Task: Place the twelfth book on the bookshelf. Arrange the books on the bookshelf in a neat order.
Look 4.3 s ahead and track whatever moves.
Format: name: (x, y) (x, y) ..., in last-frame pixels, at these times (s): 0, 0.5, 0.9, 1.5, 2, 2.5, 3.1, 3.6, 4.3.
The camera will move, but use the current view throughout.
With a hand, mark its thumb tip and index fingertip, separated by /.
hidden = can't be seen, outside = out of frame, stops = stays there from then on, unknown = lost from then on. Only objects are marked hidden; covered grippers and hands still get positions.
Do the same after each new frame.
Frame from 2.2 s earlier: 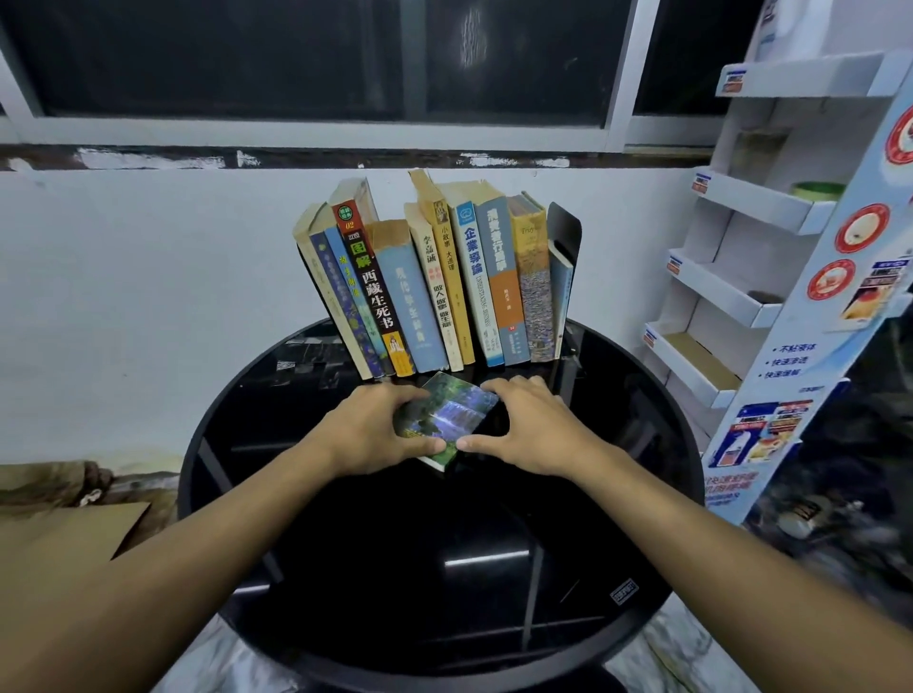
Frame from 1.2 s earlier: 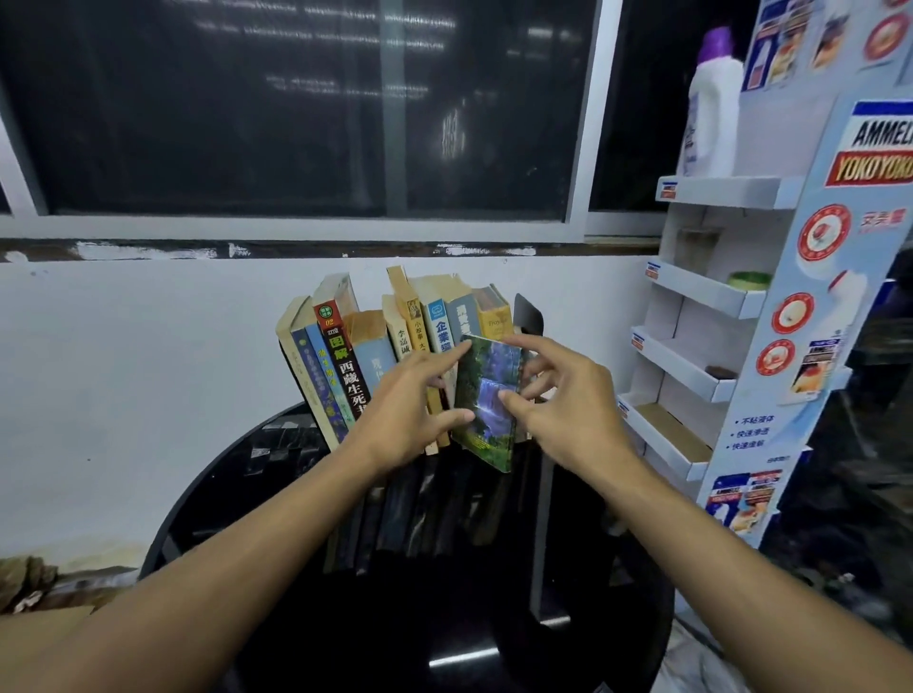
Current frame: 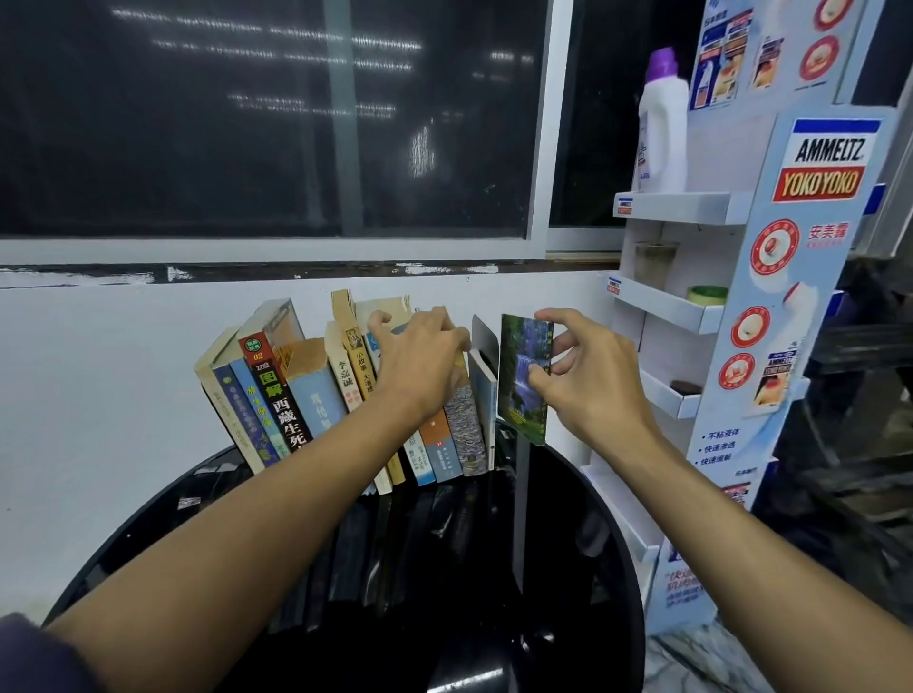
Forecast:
small green book with a waterfall cover: (524, 377) (533, 386) (519, 374) (493, 358) (490, 382) (492, 399) (490, 402) (489, 418) (485, 413)
left hand: (453, 364)/(467, 342) (501, 399)/(497, 383) (478, 390)/(473, 390) (472, 392)/(474, 386) (471, 392)/(474, 386) (469, 393)/(473, 386) (473, 385)/(473, 385) (470, 385)/(474, 385) (459, 408)/(462, 383)
right hand: (533, 366)/(532, 314) (541, 374)/(542, 324) (528, 363)/(528, 315) (502, 367)/(508, 322) (491, 399)/(497, 360) (500, 402)/(490, 363) (502, 405)/(498, 370) (489, 409)/(480, 375) (489, 414)/(480, 370)

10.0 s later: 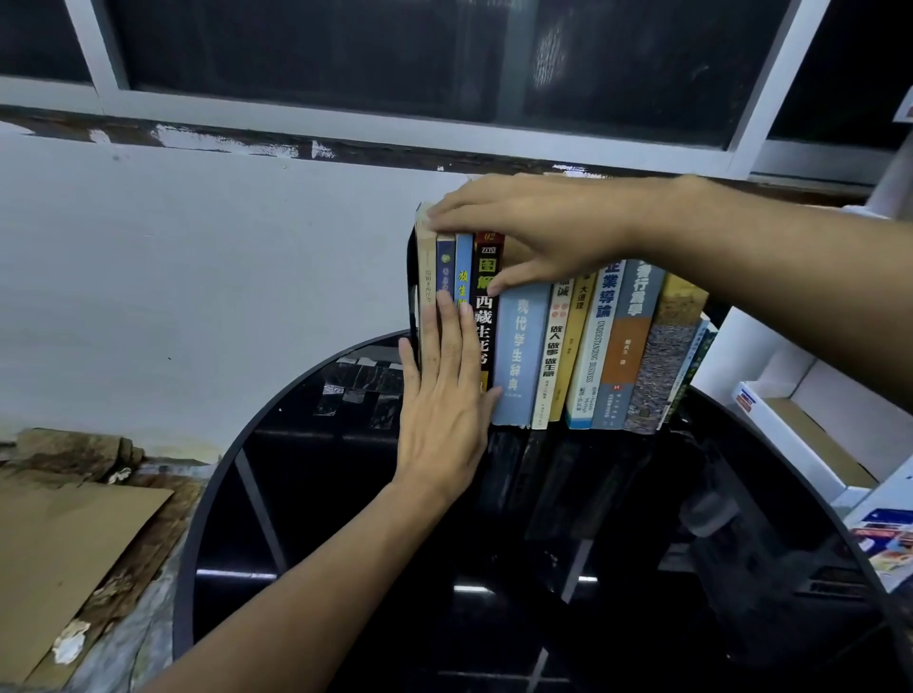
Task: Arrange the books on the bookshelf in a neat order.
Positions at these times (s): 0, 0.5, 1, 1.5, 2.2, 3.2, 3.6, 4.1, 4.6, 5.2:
left hand: (495, 379)/(456, 306) (500, 374)/(460, 299) (506, 378)/(460, 300) (542, 377)/(491, 291) (537, 374)/(489, 290) (557, 372)/(524, 286) (557, 372)/(526, 286) (591, 376)/(553, 291) (583, 372)/(551, 293) (573, 369)/(548, 293)
right hand: (484, 283)/(430, 211) (497, 289)/(446, 231) (505, 288)/(444, 209) (536, 299)/(480, 187) (543, 296)/(482, 182) (566, 279)/(540, 208) (564, 277)/(547, 240) (597, 286)/(560, 195) (593, 285)/(558, 204) (581, 285)/(559, 194)

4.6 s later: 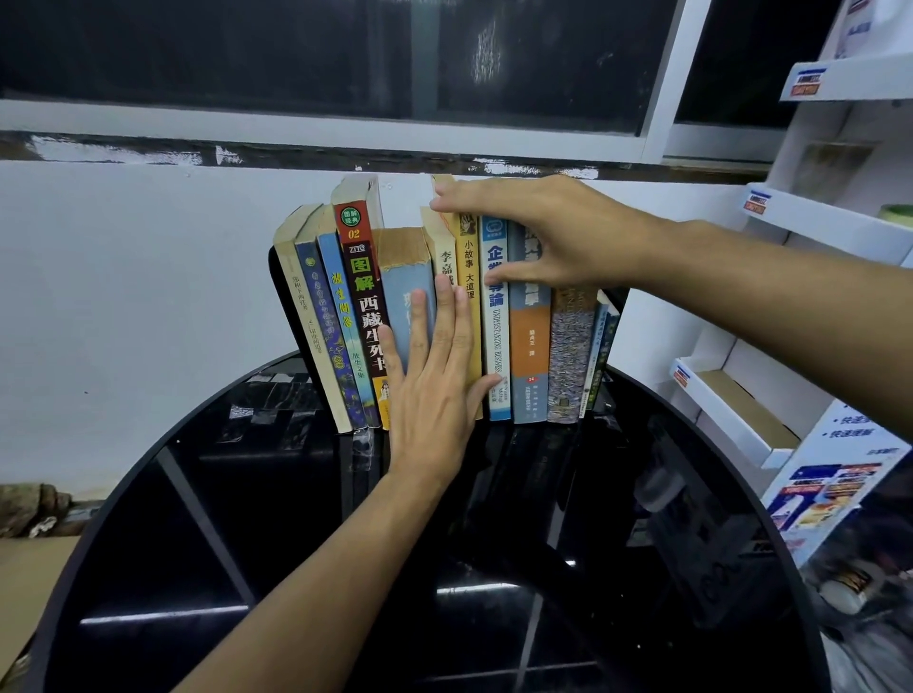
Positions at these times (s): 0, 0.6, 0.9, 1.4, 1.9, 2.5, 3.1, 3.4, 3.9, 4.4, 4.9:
left hand: (498, 368)/(452, 290) (488, 366)/(449, 290) (485, 366)/(447, 290) (510, 369)/(462, 284) (514, 364)/(472, 277) (521, 364)/(475, 277) (559, 371)/(512, 275) (556, 370)/(508, 276) (557, 378)/(509, 277) (549, 377)/(513, 277) (561, 382)/(515, 278)
right hand: (490, 279)/(443, 197) (478, 280)/(445, 187) (475, 279)/(441, 183) (505, 279)/(470, 183) (517, 285)/(485, 203) (528, 282)/(496, 195) (568, 295)/(552, 223) (560, 289)/(539, 203) (557, 309)/(526, 179) (557, 302)/(532, 196) (569, 301)/(539, 186)

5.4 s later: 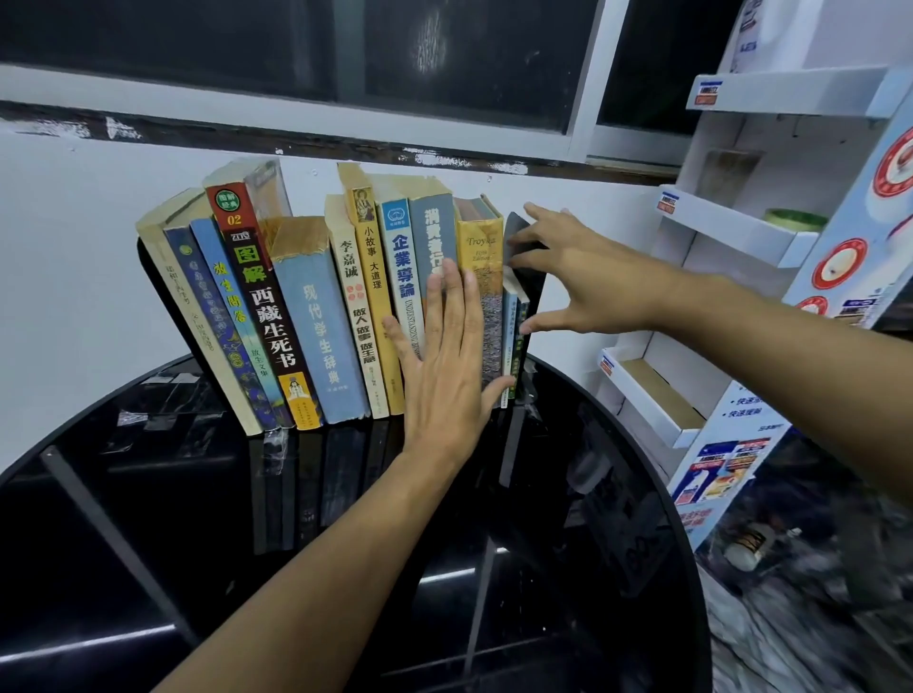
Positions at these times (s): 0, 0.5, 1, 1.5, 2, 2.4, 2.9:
right hand: (520, 330)/(516, 267) (522, 321)/(517, 279) (522, 308)/(509, 258) (524, 313)/(518, 273) (521, 317)/(520, 277) (517, 321)/(523, 284) (516, 319)/(525, 283)

